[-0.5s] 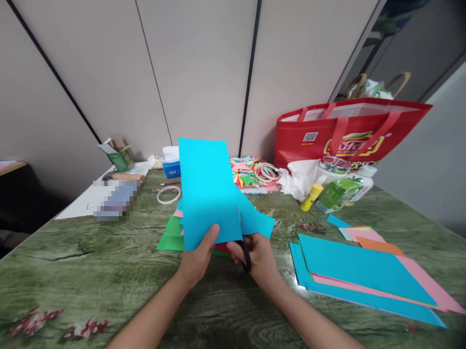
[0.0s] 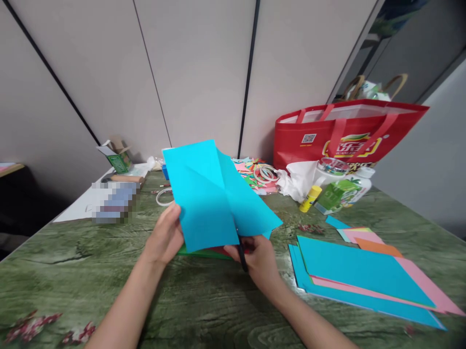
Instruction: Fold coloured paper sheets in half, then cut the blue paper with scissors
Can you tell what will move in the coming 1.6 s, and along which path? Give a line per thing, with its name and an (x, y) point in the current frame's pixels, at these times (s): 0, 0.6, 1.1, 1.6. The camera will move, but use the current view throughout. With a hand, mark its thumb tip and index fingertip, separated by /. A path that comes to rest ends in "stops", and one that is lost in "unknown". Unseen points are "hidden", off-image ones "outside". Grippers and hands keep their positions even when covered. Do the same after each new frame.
creased blue paper sheet: (217, 196) (184, 180) (218, 204) (218, 198)
black-handled scissors: (241, 249) (266, 222) (273, 211) (287, 207)
left hand: (183, 204)/(194, 195) (175, 183)/(176, 169) (195, 205)/(201, 196) (197, 198)/(200, 190)
right hand: (224, 248)/(241, 256) (249, 221)/(251, 220) (255, 212)/(261, 205) (266, 206)/(272, 199)

